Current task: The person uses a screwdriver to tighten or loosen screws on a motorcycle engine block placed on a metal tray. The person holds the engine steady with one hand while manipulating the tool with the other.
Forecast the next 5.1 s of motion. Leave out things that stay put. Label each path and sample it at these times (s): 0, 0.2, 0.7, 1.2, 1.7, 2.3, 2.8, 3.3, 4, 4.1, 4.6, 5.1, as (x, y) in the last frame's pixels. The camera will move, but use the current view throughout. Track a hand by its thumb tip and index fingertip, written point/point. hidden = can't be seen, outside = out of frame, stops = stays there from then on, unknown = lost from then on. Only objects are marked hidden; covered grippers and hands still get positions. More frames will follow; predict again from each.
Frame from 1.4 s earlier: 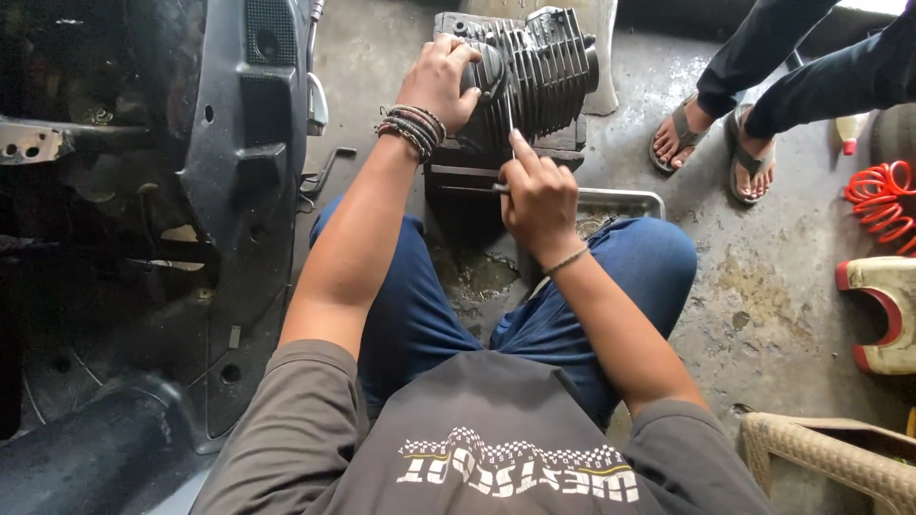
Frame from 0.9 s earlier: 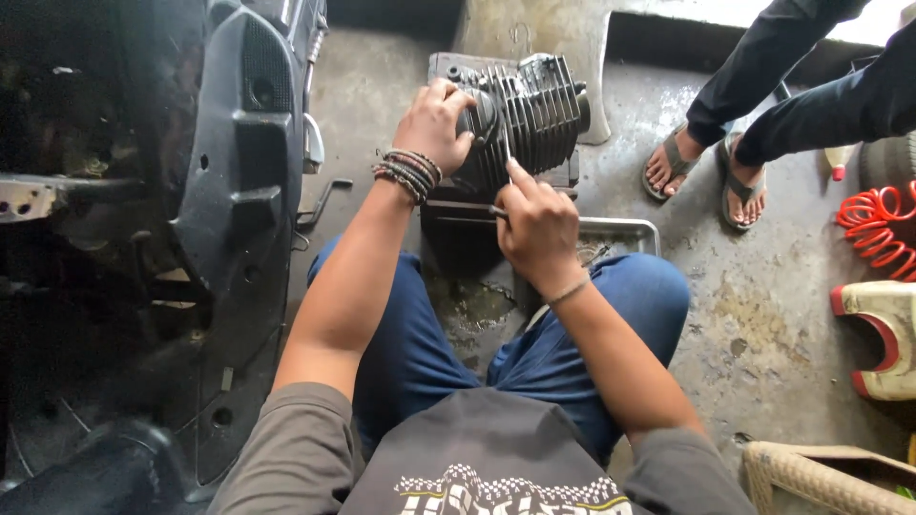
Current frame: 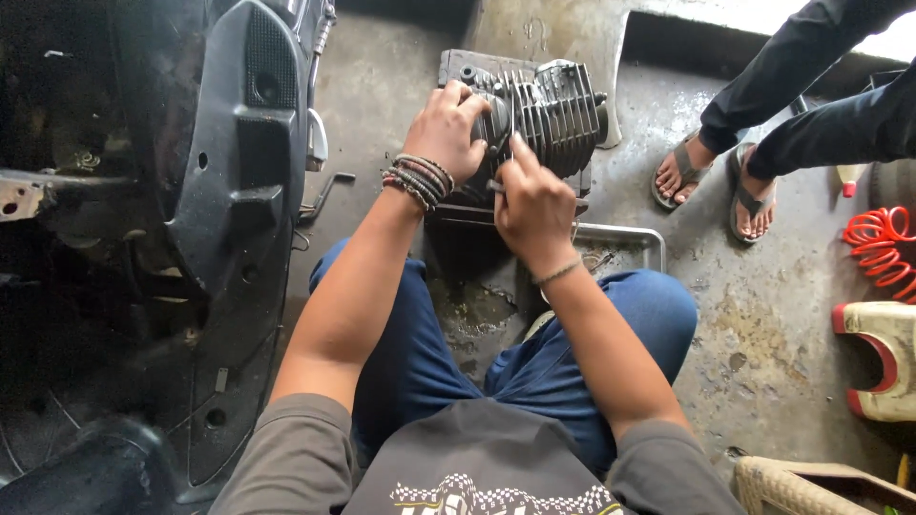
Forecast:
metal screwdriver with dark handle: (512, 139) (514, 130) (521, 159) (531, 166) (520, 171) (510, 183) (526, 179) (546, 198) (520, 176) (515, 177) (513, 175) (523, 187)
right hand: (512, 191)/(510, 186) (512, 179)/(510, 177) (527, 207)/(525, 211) (540, 209)/(534, 213) (527, 223)/(522, 224) (508, 236)/(503, 236) (546, 213)/(528, 218) (561, 235)/(549, 240) (520, 221)/(518, 222) (518, 227)/(515, 228) (516, 221)/(519, 220) (533, 235)/(529, 239)

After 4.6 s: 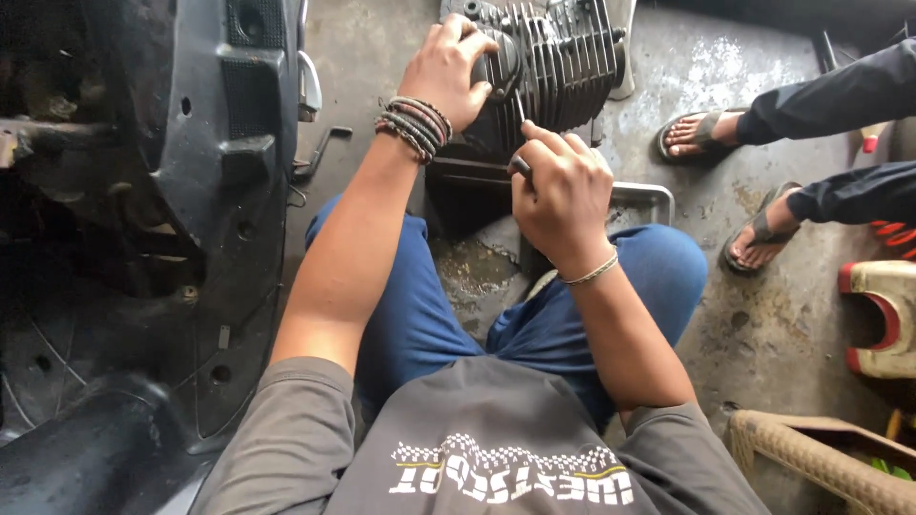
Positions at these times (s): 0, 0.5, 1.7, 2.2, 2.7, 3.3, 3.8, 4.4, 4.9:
metal screwdriver with dark handle: (522, 122) (533, 136) (529, 119) (539, 120) (528, 110) (521, 82) (522, 109) (525, 85) (527, 98)
right hand: (524, 174)/(528, 172) (543, 189)/(537, 193) (536, 171)/(526, 176) (549, 168)/(534, 171) (530, 161)/(530, 164) (512, 155)/(519, 137) (519, 164)/(524, 166) (522, 146)/(527, 141) (534, 149)/(527, 157)

